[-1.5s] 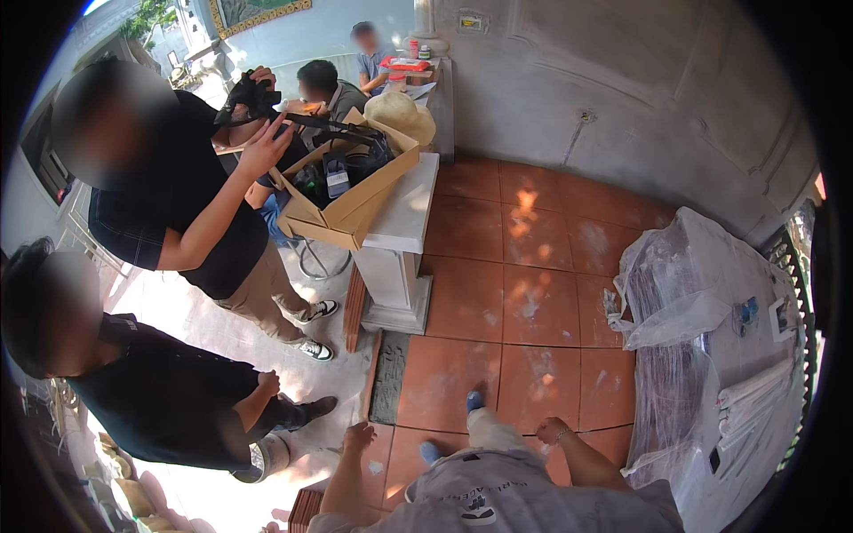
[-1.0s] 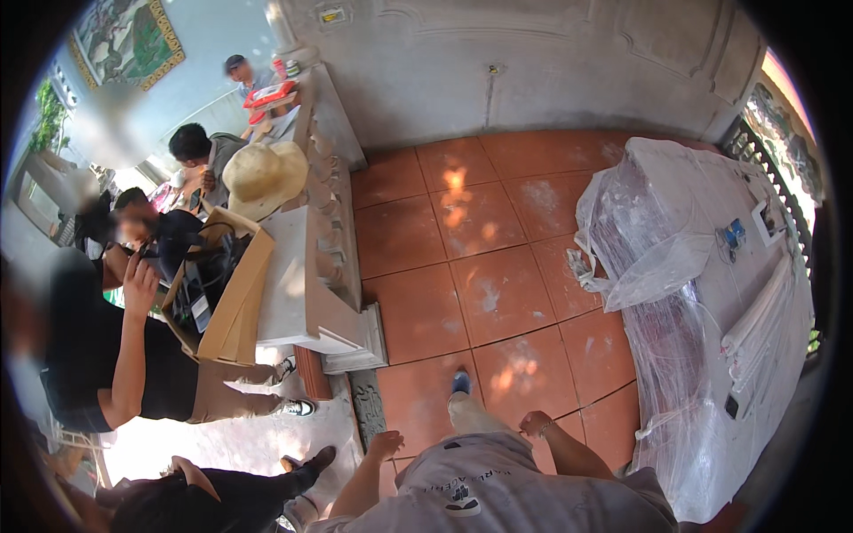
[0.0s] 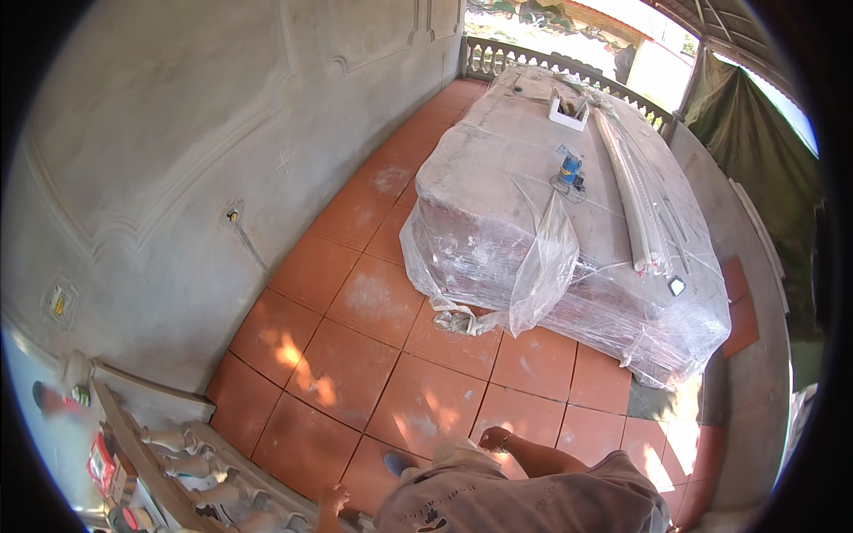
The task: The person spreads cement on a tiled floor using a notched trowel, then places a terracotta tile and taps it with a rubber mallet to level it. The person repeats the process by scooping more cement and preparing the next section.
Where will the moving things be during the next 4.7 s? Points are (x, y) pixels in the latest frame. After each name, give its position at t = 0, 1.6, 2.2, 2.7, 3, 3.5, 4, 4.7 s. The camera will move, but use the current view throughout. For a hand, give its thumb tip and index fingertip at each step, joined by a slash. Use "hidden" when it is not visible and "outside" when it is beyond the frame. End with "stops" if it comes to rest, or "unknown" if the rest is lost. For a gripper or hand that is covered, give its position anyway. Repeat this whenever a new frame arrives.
left hand: (345, 487)/(345, 487) (339, 194)/(338, 200) (348, 165)/(347, 169) (369, 137)/(368, 140) (392, 106)/(391, 109) (401, 102)/(400, 105) (427, 76)/(426, 79) (442, 73)/(441, 75)
right hand: (477, 446)/(482, 445) (414, 210)/(415, 217) (426, 158)/(428, 163) (441, 145)/(443, 149) (443, 139)/(445, 141) (461, 101)/(461, 104) (465, 94)/(465, 97) (478, 73)/(480, 76)

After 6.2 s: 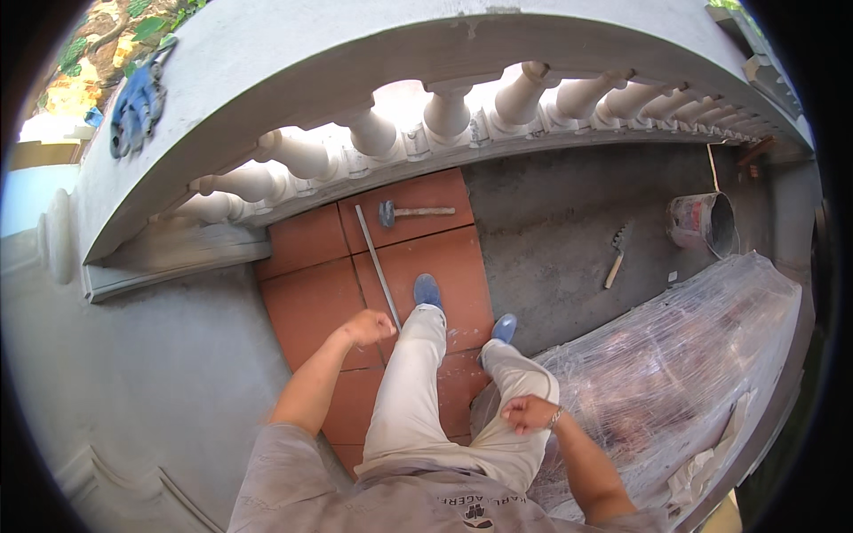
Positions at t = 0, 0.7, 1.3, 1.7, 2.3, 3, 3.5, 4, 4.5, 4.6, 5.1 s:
rubber mallet with wooden handle: (411, 212) (407, 219) (618, 246) (608, 255) (719, 328) (738, 342) (750, 334) (775, 328) (804, 288) (808, 286) (803, 314)
long aluminium straightedge: (378, 269) (375, 299) (389, 266) (481, 196) (711, 198) (742, 273) (738, 212) (731, 203) (748, 172) (755, 164) (787, 172)
notched trowel with wooden handle: (617, 256) (617, 256) (623, 253) (613, 253) (724, 319) (746, 330) (758, 323) (781, 315) (806, 279) (809, 278) (805, 308)
cement bucket with wire handle: (702, 223) (702, 223) (702, 223) (702, 223) (702, 223) (702, 223) (704, 224) (696, 216) (729, 181) (736, 176) (767, 176)
left hand: (391, 333)/(386, 337) (371, 300)/(363, 296) (382, 324)/(378, 319) (465, 262)/(453, 254) (693, 209)/(690, 204) (727, 274)/(722, 275) (728, 230)/(724, 228) (721, 227)/(715, 224) (754, 193)/(750, 191) (761, 188)/(756, 186) (782, 187)/(779, 184)
right hand: (502, 414)/(504, 417) (425, 233)/(423, 230) (599, 268)/(611, 267) (586, 276)/(588, 280) (698, 336)/(695, 339) (732, 347)/(727, 349) (743, 346)/(738, 348) (767, 339)/(762, 341) (797, 290)/(793, 292) (799, 286)/(796, 288) (795, 304)/(792, 308)

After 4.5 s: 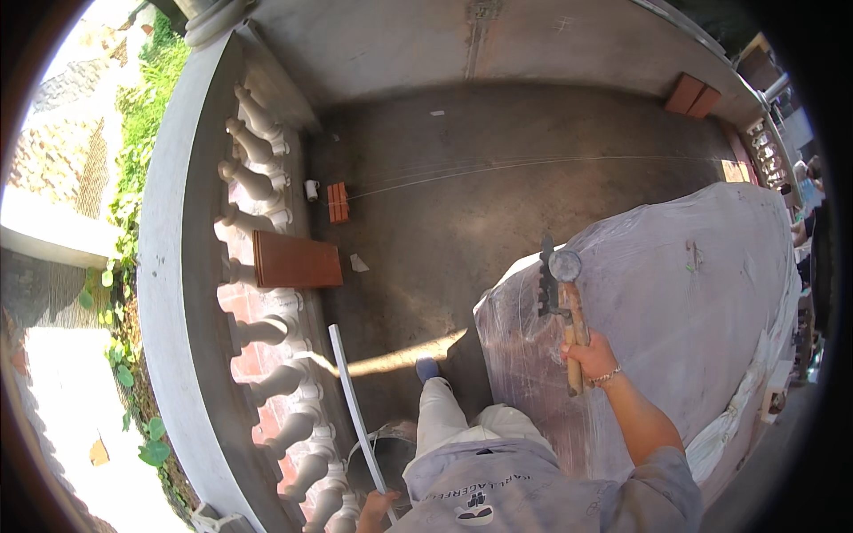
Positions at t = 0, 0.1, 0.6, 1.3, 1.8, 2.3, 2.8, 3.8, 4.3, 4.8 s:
rubber mallet with wooden handle: (570, 289) (566, 249) (607, 175) (658, 197) (667, 200) (696, 191) (718, 186) (750, 186) (755, 189) (765, 187)
long aluminium straightedge: (357, 420) (336, 401) (300, 202) (419, 71) (519, 40) (587, 63) (631, 69) (691, 105) (718, 105) (730, 121)
notched trowel with wooden handle: (552, 304) (548, 262) (598, 173) (647, 190) (658, 195) (688, 191) (711, 186) (744, 188) (749, 191) (761, 191)
cement bucket with wire handle: (386, 462) (374, 445) (333, 299) (396, 144) (480, 93) (557, 90) (610, 87) (675, 111) (706, 109) (721, 125)
left hand: (396, 493)/(396, 494) (383, 478)/(383, 479) (340, 295)/(336, 299) (395, 125)/(391, 128) (494, 70)/(489, 71) (575, 76)/(570, 76) (621, 71)/(616, 69) (687, 102)/(685, 100) (717, 100)/(716, 98) (730, 117)/(729, 115)
right hand: (566, 349)/(567, 342) (560, 310)/(562, 306) (590, 212)/(594, 214) (636, 207)/(638, 212) (655, 206)/(656, 213) (690, 192)/(690, 199) (717, 189)/(716, 192) (751, 187)/(751, 191) (756, 189)/(755, 192) (766, 184)/(766, 186)

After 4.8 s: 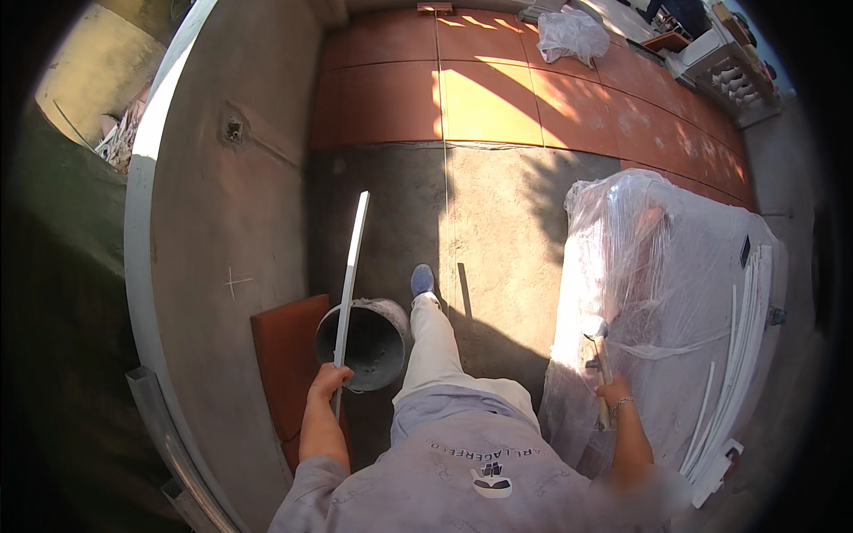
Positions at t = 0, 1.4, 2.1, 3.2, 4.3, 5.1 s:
rubber mallet with wooden handle: (600, 348) (542, 290) (543, 335) hidden (535, 329) (535, 329)
long aluminium straightedge: (346, 300) (370, 249) (392, 261) (143, 110) (158, 116) hidden
notched trowel with wooden handle: (593, 364) (549, 305) (540, 298) stops
cement bucket with wire handle: (364, 344) (354, 207) stops
left hand: (350, 374)/(345, 379) (400, 335)/(397, 336) (408, 335)/(401, 336) (153, 155)/(145, 153) (171, 143)/(162, 135) (445, 399)/(442, 414)
right hand: (596, 389)/(600, 384) (535, 316)/(539, 315) (526, 363)/(536, 367) (546, 278)/(549, 279) (521, 376)/(526, 375) (554, 375)/(554, 380)

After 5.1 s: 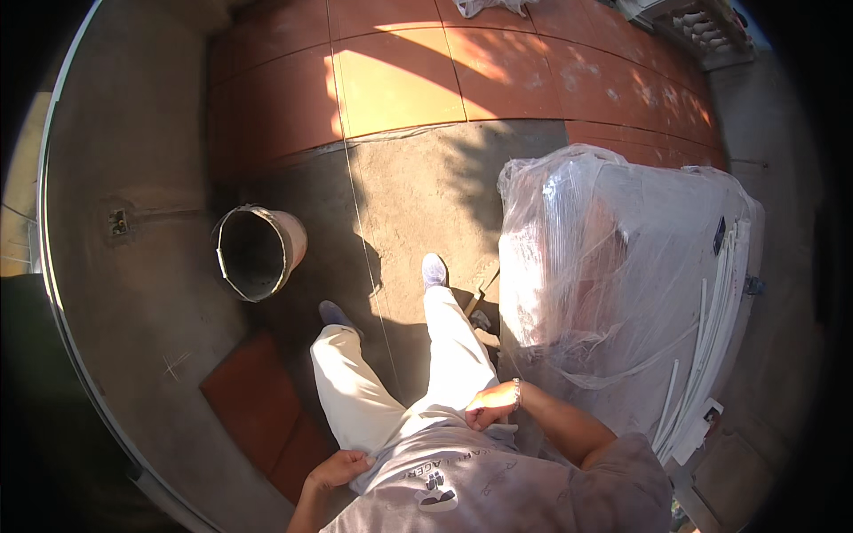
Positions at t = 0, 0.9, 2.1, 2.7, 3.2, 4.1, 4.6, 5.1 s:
notched trowel with wooden handle: (481, 289) (491, 285) (372, 142) (411, 123) (472, 129) (408, 162) (404, 154) (470, 150)
cement bucket with wire handle: (261, 252) (249, 258) (249, 258) (247, 262) stops
left hand: (369, 457)/(369, 468) (236, 312)/(235, 309) (248, 307)/(247, 302) (244, 316)/(245, 310) (237, 324)/(239, 320) (244, 311)/(242, 307) (244, 311)/(242, 309) (240, 315)/(238, 313)
right hand: (473, 429)/(476, 429) (475, 305)/(488, 303) (379, 145)/(388, 136) (409, 130)/(420, 123) (482, 131)/(498, 127) (411, 181)/(418, 184) (402, 170)/(411, 169) (465, 158)/(469, 162)

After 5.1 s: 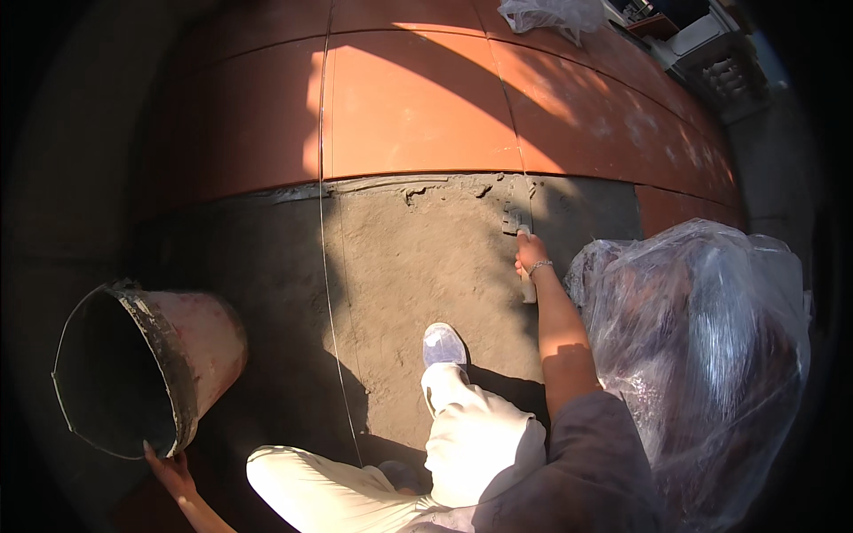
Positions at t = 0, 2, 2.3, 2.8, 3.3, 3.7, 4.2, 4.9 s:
notched trowel with wooden handle: (518, 220) (402, 193) (469, 228) (512, 292) (508, 291) (357, 228) hidden hidden
cement bucket with wire handle: (147, 369) (151, 367) (148, 365) (146, 363) (152, 349) (164, 362) (205, 398) (194, 406)
left hand: (143, 446)/(149, 434) (150, 450)/(155, 436) (146, 445)/(152, 432) (127, 428)/(120, 417) (105, 393)/(114, 380) (125, 411)/(113, 378) (172, 433)/(132, 383) (177, 435)/(135, 383)
right hand: (515, 232)/(517, 240) (419, 192)/(446, 199) (488, 246)/(494, 262) (515, 320)/(526, 332) (510, 332)/(521, 327) (443, 296)/(417, 273) (256, 364)/(250, 352) (261, 316)/(259, 303)

